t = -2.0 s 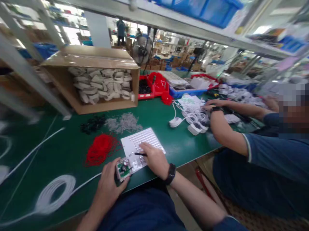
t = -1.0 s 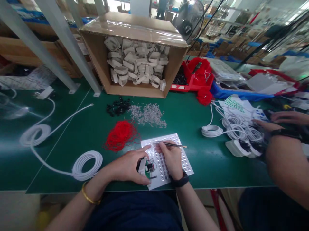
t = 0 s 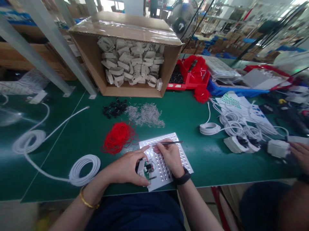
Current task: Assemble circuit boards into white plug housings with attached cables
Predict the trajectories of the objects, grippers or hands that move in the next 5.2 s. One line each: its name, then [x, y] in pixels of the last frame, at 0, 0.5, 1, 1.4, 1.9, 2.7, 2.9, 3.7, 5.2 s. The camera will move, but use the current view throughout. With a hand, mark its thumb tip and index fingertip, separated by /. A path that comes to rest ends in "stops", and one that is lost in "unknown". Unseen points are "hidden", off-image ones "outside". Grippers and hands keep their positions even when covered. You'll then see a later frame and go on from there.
white housing with green circuit board and coiled cable: [145, 168] [146, 169] [124, 158] [131, 159] [131, 159] [131, 159] [131, 159] [131, 159] hidden
black tweezers: [169, 142] [169, 144] [174, 147] [159, 160] [157, 165] [159, 164] [158, 164] [159, 162] hidden
left hand: [147, 186]/[147, 168] [147, 186]/[148, 167] [129, 171]/[119, 149] [137, 172]/[127, 149] [138, 173]/[129, 150] [138, 174]/[129, 149] [138, 173]/[129, 149] [136, 171]/[124, 152] unknown
right hand: [156, 142]/[158, 145] [157, 142]/[159, 143] [161, 145]/[163, 145] [153, 158]/[154, 158] [146, 163]/[148, 161] [145, 162]/[148, 161] [145, 162]/[147, 161] [144, 161]/[146, 159] [154, 80]/[153, 79]

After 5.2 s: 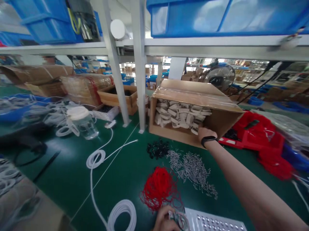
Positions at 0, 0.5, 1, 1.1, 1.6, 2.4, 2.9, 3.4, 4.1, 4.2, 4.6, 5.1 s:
black tweezers: hidden hidden [252, 190] outside hidden hidden hidden outside outside hidden hidden hidden
white plastic housing cover: hidden [196, 132] [243, 191] outside outside outside outside outside outside outside outside outside
right hand: [202, 131]/[200, 129] [203, 132]/[200, 132] [236, 195]/[243, 188] outside/[271, 225] outside outside outside outside outside outside outside [224, 207]/[217, 202]

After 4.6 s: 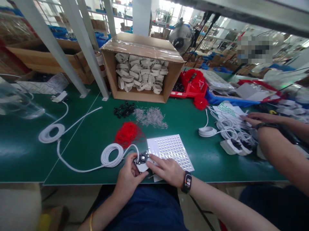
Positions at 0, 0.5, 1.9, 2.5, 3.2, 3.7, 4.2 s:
white housing with green circuit board and coiled cable: [142, 161] [145, 154] [145, 155] [145, 155] [146, 155] [143, 152] [145, 153]
black tweezers: hidden hidden [167, 138] [152, 141] [160, 143] [166, 131] [173, 120]
white plastic housing cover: [143, 168] [146, 159] [146, 159] [146, 159] [148, 159] [144, 157] [147, 158]
left hand: [146, 170]/[139, 154] [142, 163]/[141, 145] [131, 153]/[131, 153] [134, 153]/[138, 154] [136, 170]/[137, 153] [143, 157]/[137, 145] [132, 156]/[133, 150]
right hand: [157, 169]/[148, 165] [170, 130]/[167, 130] [156, 144]/[160, 143] [151, 143]/[148, 146] [156, 142]/[153, 142] [169, 125]/[166, 126] [171, 123]/[169, 126]

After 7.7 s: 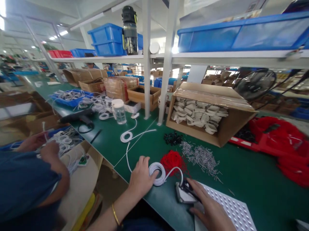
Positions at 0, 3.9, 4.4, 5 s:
white housing with green circuit board and coiled cable: [135, 116] hidden [167, 174] [178, 195]
black tweezers: [192, 193] hidden hidden [177, 188]
left hand: [157, 174]/[153, 166] [126, 186]/[117, 177] [138, 157]/[133, 152] [173, 211]/[171, 177]

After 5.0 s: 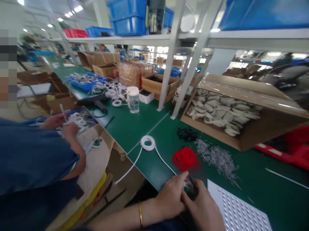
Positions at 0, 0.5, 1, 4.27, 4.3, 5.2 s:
white housing with green circuit board and coiled cable: [190, 188] [189, 194] [190, 193] [214, 199] [215, 201] [212, 201]
black tweezers: [193, 183] [209, 196] [231, 187] hidden hidden [232, 199]
left hand: [187, 204]/[187, 172] [187, 204]/[193, 188] [187, 203]/[197, 185] [222, 218]/[210, 181] [222, 218]/[210, 181] [217, 223]/[218, 192]
right hand: [184, 185]/[189, 182] [200, 192]/[196, 184] [216, 182]/[215, 179] [218, 227]/[213, 230] [218, 227]/[213, 230] [225, 198]/[226, 202]

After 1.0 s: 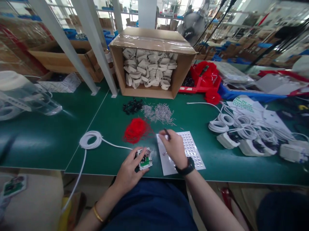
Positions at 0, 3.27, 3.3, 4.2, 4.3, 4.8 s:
white housing with green circuit board and coiled cable: [144, 159] [160, 150] [161, 151] [157, 154] stops
black tweezers: [167, 134] hidden hidden [167, 143] [168, 143] [164, 140]
left hand: [144, 168]/[146, 149] [166, 159]/[156, 138] [166, 159]/[156, 138] [163, 166]/[159, 145] [163, 167]/[160, 146] [162, 171]/[154, 143]
right hand: [158, 137]/[157, 135] [159, 174]/[157, 178] [159, 174]/[157, 178] [163, 146]/[164, 148] [164, 146]/[165, 148] [161, 146]/[161, 147]

